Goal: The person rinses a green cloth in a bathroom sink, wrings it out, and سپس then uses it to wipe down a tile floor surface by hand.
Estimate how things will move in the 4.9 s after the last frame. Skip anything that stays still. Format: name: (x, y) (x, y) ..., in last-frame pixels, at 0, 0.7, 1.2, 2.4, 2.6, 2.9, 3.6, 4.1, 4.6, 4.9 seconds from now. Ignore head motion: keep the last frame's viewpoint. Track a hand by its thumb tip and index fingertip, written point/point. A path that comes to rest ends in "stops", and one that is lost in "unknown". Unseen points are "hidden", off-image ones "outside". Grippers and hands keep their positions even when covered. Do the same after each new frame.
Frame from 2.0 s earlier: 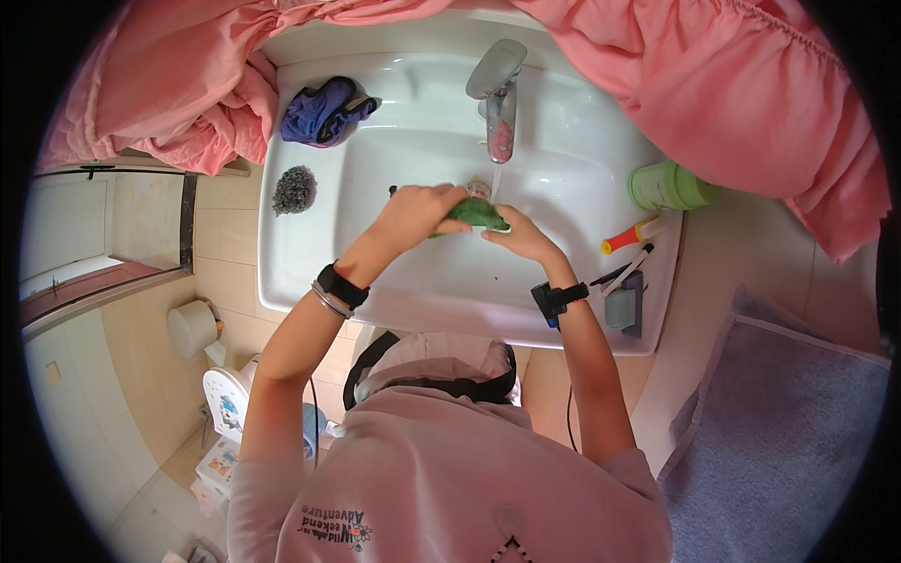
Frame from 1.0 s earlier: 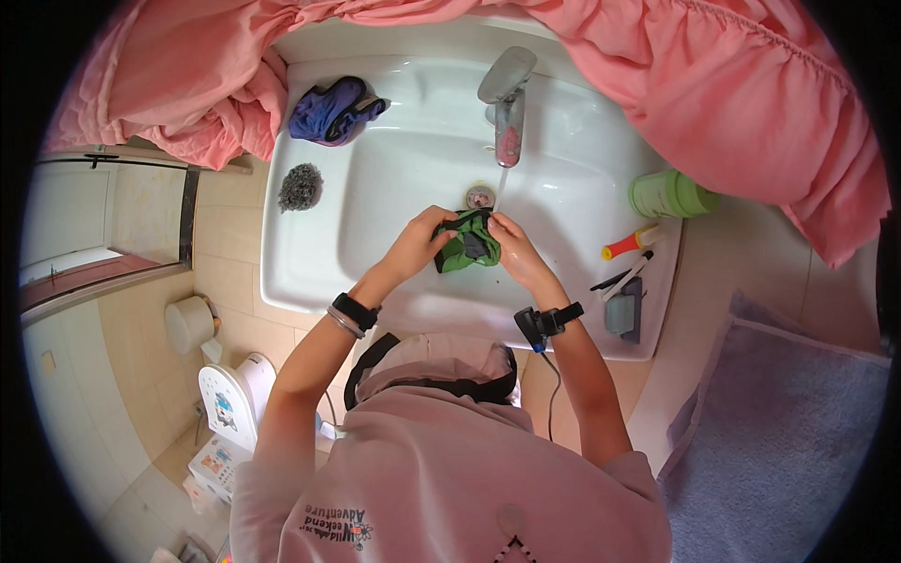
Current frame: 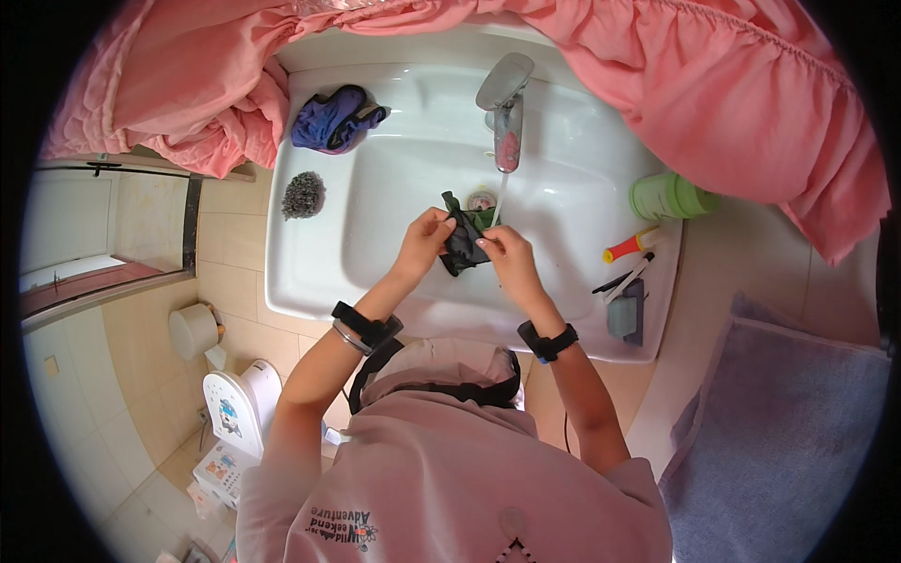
green and dark gray cloth: (466, 235) (470, 213) (480, 180) (469, 206) (472, 206) (482, 213) (489, 219) (494, 215) (503, 206) (500, 209)
left hand: (451, 220)/(452, 225) (372, 187)/(374, 183) (376, 150)/(378, 141) (432, 201)/(435, 190) (437, 198)/(438, 190) (438, 202)/(430, 196) (475, 228)/(480, 221) (498, 207)/(500, 190) (469, 224)/(486, 205) (489, 187)/(501, 207)
right hand: (481, 242)/(488, 236) (602, 217)/(600, 210) (599, 189)/(600, 183) (510, 213)/(513, 201) (513, 211)/(517, 204) (526, 210)/(534, 206) (526, 214)/(528, 214) (520, 192)/(488, 199) (524, 187)/(518, 185) (508, 182)/(509, 192)

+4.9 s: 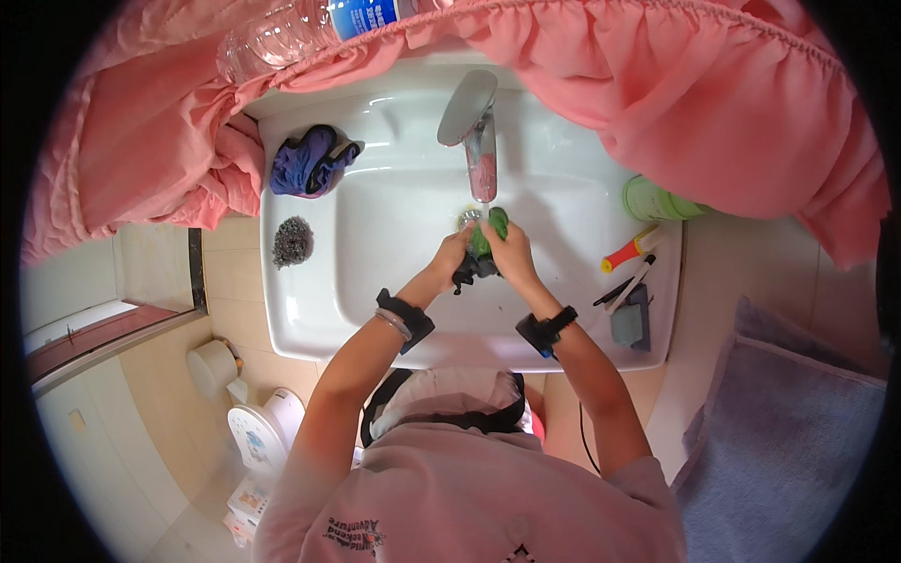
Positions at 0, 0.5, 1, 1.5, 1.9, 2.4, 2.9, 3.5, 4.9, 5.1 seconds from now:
green and dark gray cloth: (483, 245) (496, 248) (494, 243) (487, 256) (472, 283) (459, 293) (451, 299) (392, 347) (375, 343) (351, 322)
left hand: (470, 222)/(485, 240) (484, 221)/(483, 232) (474, 217)/(472, 220) (489, 242)/(481, 236) (459, 291)/(476, 278) (457, 304)/(433, 273) (437, 303)/(415, 284) (393, 330)/(379, 321) (351, 369)/(347, 352) (303, 323)/(311, 314)
right hand: (487, 219)/(491, 226) (493, 214)/(493, 222) (501, 221)/(501, 231) (507, 227)/(481, 231) (496, 242)/(473, 241) (467, 239)/(435, 244) (452, 241)/(427, 246) (472, 261)/(469, 256) (368, 332)/(370, 292) (391, 324)/(386, 297)

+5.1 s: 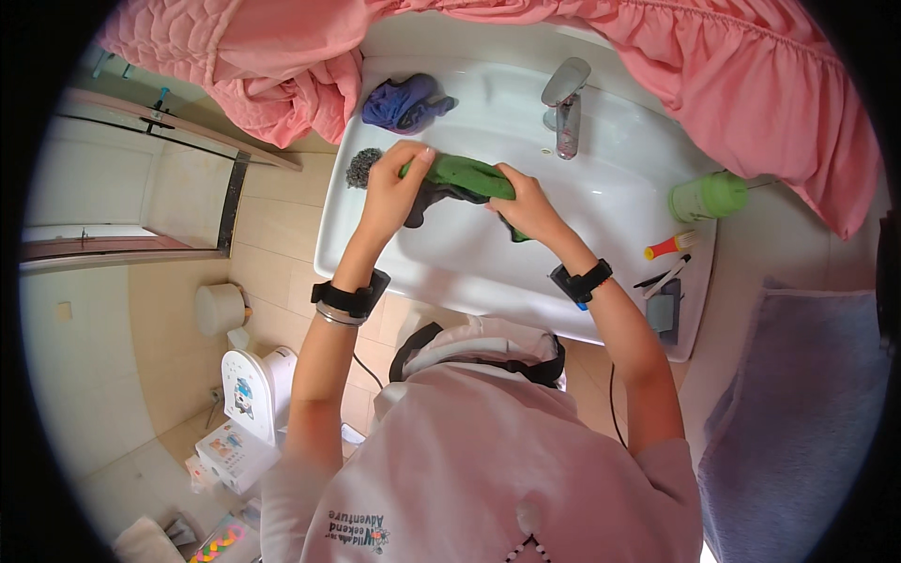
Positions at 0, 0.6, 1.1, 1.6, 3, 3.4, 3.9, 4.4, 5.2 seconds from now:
green and dark gray cloth: (462, 180) (490, 205) (502, 201) (497, 188) (509, 211) (514, 197) (509, 177) (517, 183) (521, 229)
left hand: (428, 154)/(432, 156) (489, 219)/(491, 175) (496, 200)/(500, 177) (483, 173)/(478, 160) (483, 200)/(489, 188) (501, 198)/(497, 190) (505, 191)/(494, 184) (494, 190)/(494, 174) (499, 189)/(510, 175)
right hand: (491, 200)/(492, 177) (496, 213)/(490, 194) (483, 225)/(508, 168) (484, 209)/(500, 176) (492, 237)/(499, 208) (524, 205)/(520, 188) (524, 186)/(513, 172) (512, 218)/(517, 174) (496, 227)/(502, 217)

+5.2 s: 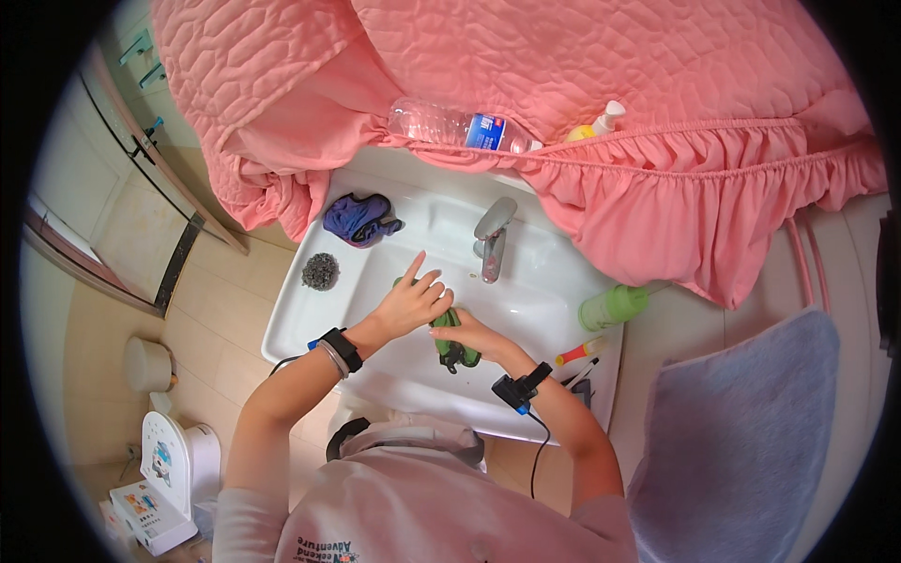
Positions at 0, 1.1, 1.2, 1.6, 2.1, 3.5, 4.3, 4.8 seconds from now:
green and dark gray cloth: (449, 335) (437, 342) (436, 341) (441, 333) (444, 323) (421, 358) (395, 385) (238, 374)
left hand: (434, 303)/(444, 292) (421, 340)/(417, 338) (420, 336)/(416, 333) (425, 321)/(423, 313) (424, 320)/(423, 312) (409, 367)/(403, 364) (374, 388)/(369, 386) (232, 385)/(228, 376)
right hand: (430, 332)/(434, 326) (428, 347)/(438, 336) (424, 352)/(437, 337) (427, 344)/(429, 326) (428, 331)/(444, 325) (417, 374)/(422, 363) (401, 386)/(401, 384) (319, 398)/(313, 370)

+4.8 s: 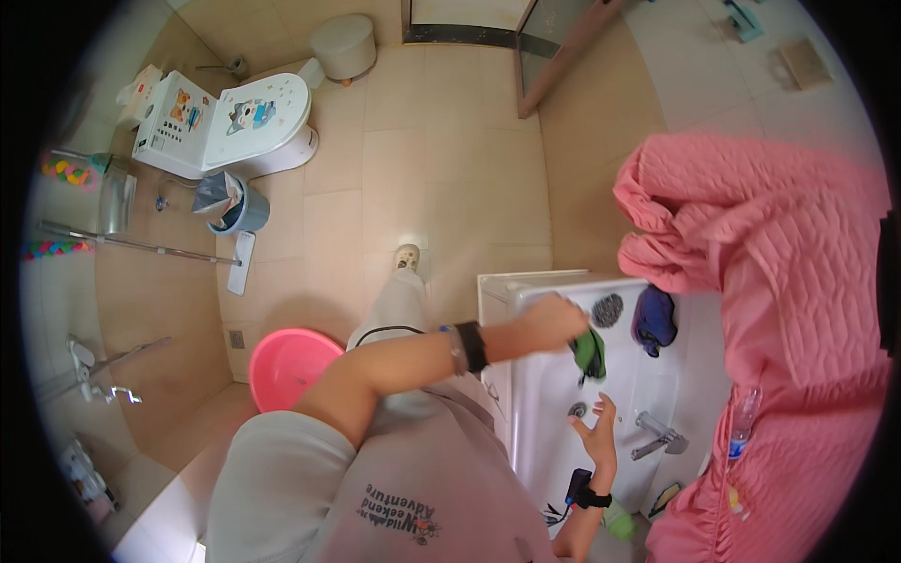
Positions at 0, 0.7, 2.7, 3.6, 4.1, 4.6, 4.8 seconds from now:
green and dark gray cloth: (588, 350) (301, 145) outside outside outside outside outside
frosted glass door: (558, 37) (558, 37) (648, 31) (628, 24) (620, 39) (603, 5) outside
left hand: (560, 332)/(568, 323) (292, 150)/(282, 150) outside outside outside outside outside
right hand: (577, 418)/(598, 402) (545, 338)/(577, 313) outside outside outside outside outside

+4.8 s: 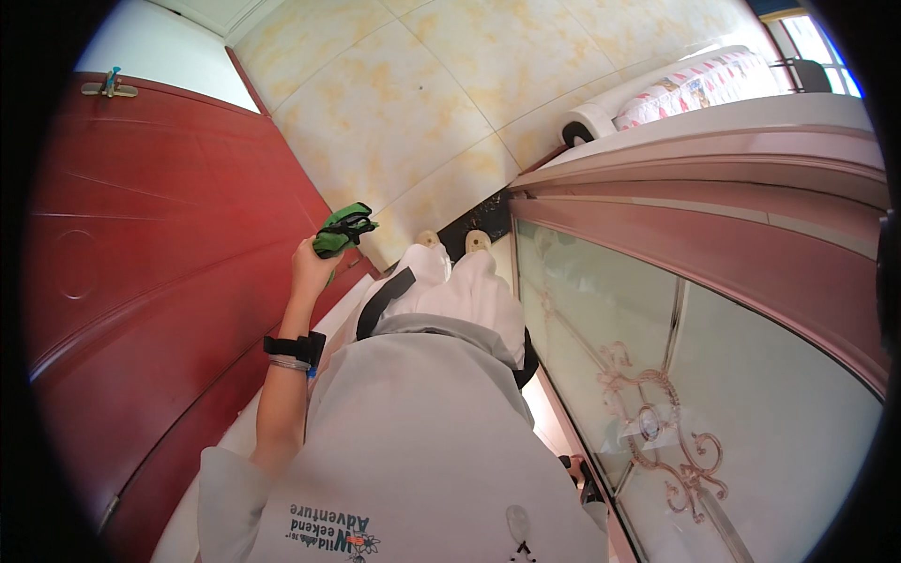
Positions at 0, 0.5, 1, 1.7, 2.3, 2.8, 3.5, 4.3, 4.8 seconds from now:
green and dark gray cloth: (343, 231) (310, 213) (323, 92) outside hidden hidden hidden hidden hidden
left hand: (338, 251)/(326, 237) (308, 228)/(299, 221) (329, 97)/(317, 97) outside unknown
right hand: (562, 419)/(558, 417) (519, 373)/(517, 375) (546, 173)/(542, 178) (606, 21)/(602, 23) unknown

